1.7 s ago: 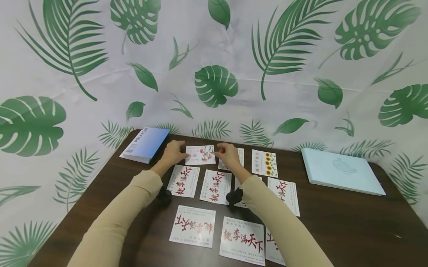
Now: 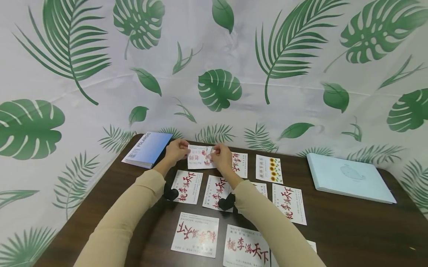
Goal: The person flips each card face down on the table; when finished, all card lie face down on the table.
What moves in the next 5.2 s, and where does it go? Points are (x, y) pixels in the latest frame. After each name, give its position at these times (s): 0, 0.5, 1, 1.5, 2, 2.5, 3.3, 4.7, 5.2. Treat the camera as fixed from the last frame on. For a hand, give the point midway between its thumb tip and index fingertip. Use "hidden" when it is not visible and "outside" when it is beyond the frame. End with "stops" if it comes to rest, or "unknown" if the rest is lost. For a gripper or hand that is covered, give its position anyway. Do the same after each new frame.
white card with pink floral print: (201, 156) (205, 151) (203, 142) (199, 150) (196, 157) stops
left hand: (191, 148) (193, 145) (195, 137) (189, 153) (186, 158) (186, 158) (190, 154) (227, 149) (228, 147)
right hand: (214, 152) (196, 158) (216, 146) (214, 154) (211, 161) (214, 160) (248, 157) (241, 160) (229, 163)

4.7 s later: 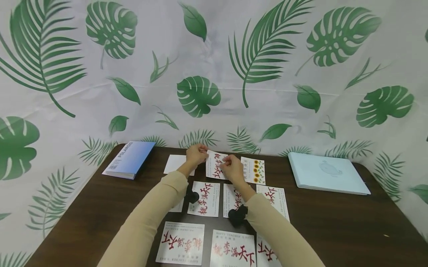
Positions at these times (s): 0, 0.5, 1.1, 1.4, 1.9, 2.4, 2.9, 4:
white card with red calligraphy: (217, 165) (218, 162) (224, 150) (220, 152) (215, 164) stops
left hand: (210, 153) (211, 151) (212, 146) (210, 155) (207, 167) (207, 169) (207, 169) (243, 157)
right hand: (225, 163) (212, 167) (234, 154) (234, 157) (230, 167) (233, 166) (266, 162) (265, 161)

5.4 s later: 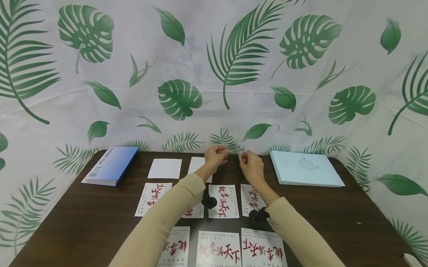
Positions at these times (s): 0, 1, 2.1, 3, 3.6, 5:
white card with sunflowers: (241, 159) (234, 169) stops
white card with red calligraphy: (153, 199) (153, 199) (153, 199) (153, 198) (153, 198) (153, 188)
left hand: (229, 151) (225, 171) (182, 174) (146, 190) (146, 190) (151, 175)
right hand: (244, 159) (248, 172) (206, 173) (172, 186) (172, 184) (155, 192)

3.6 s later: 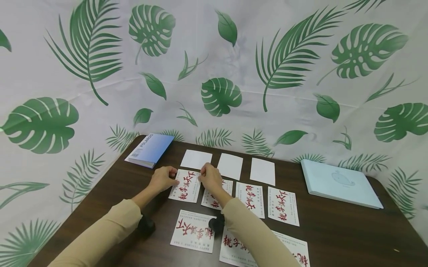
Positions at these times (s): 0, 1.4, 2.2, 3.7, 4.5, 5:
white card with red calligraphy: (185, 185) (189, 177) (183, 181) (182, 187) stops
left hand: (180, 177) (187, 164) (174, 181) (187, 177) (208, 174) (211, 172)
right hand: (203, 176) (191, 181) (195, 187) (230, 181) (227, 181) (208, 189)

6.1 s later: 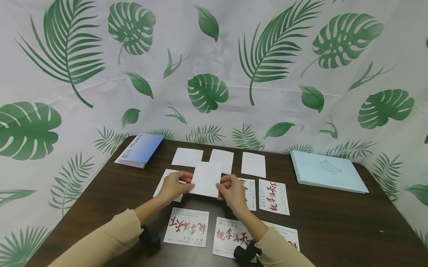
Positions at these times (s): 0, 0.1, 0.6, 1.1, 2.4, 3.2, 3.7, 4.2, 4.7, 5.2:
white card with red calligraphy: (206, 179) (205, 183) (201, 192) stops
white card with red calligraphy: (243, 194) (243, 194) (243, 194) (243, 194) (241, 191) (239, 190) (238, 189) (243, 190) (244, 178) (236, 193)
left hand: (195, 181) (194, 184) (192, 193) (192, 194) (231, 175) (233, 175) (234, 175) (239, 175) (233, 185) (226, 196)
right hand: (221, 183) (219, 187) (216, 195) (245, 178) (257, 182) (250, 183) (234, 189) (245, 188) (258, 183) (251, 196)

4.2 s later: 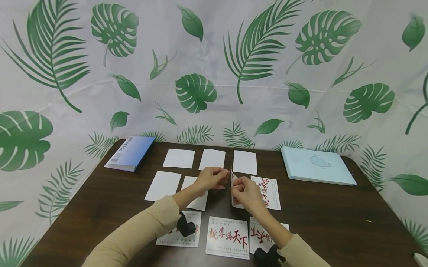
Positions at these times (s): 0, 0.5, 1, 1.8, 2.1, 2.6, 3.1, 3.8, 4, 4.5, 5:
white card with red calligraphy: (234, 188) (235, 177) (227, 192) (227, 196) stops
left hand: (230, 173) (224, 184) (217, 195) (216, 198) (217, 197) (229, 186) (248, 178) (256, 177) (255, 177) (257, 177) (262, 176)
right hand: (235, 187) (248, 181) (242, 194) (261, 180) (276, 180) (276, 182) (279, 182) (280, 182) (276, 182) (257, 191) (272, 186)

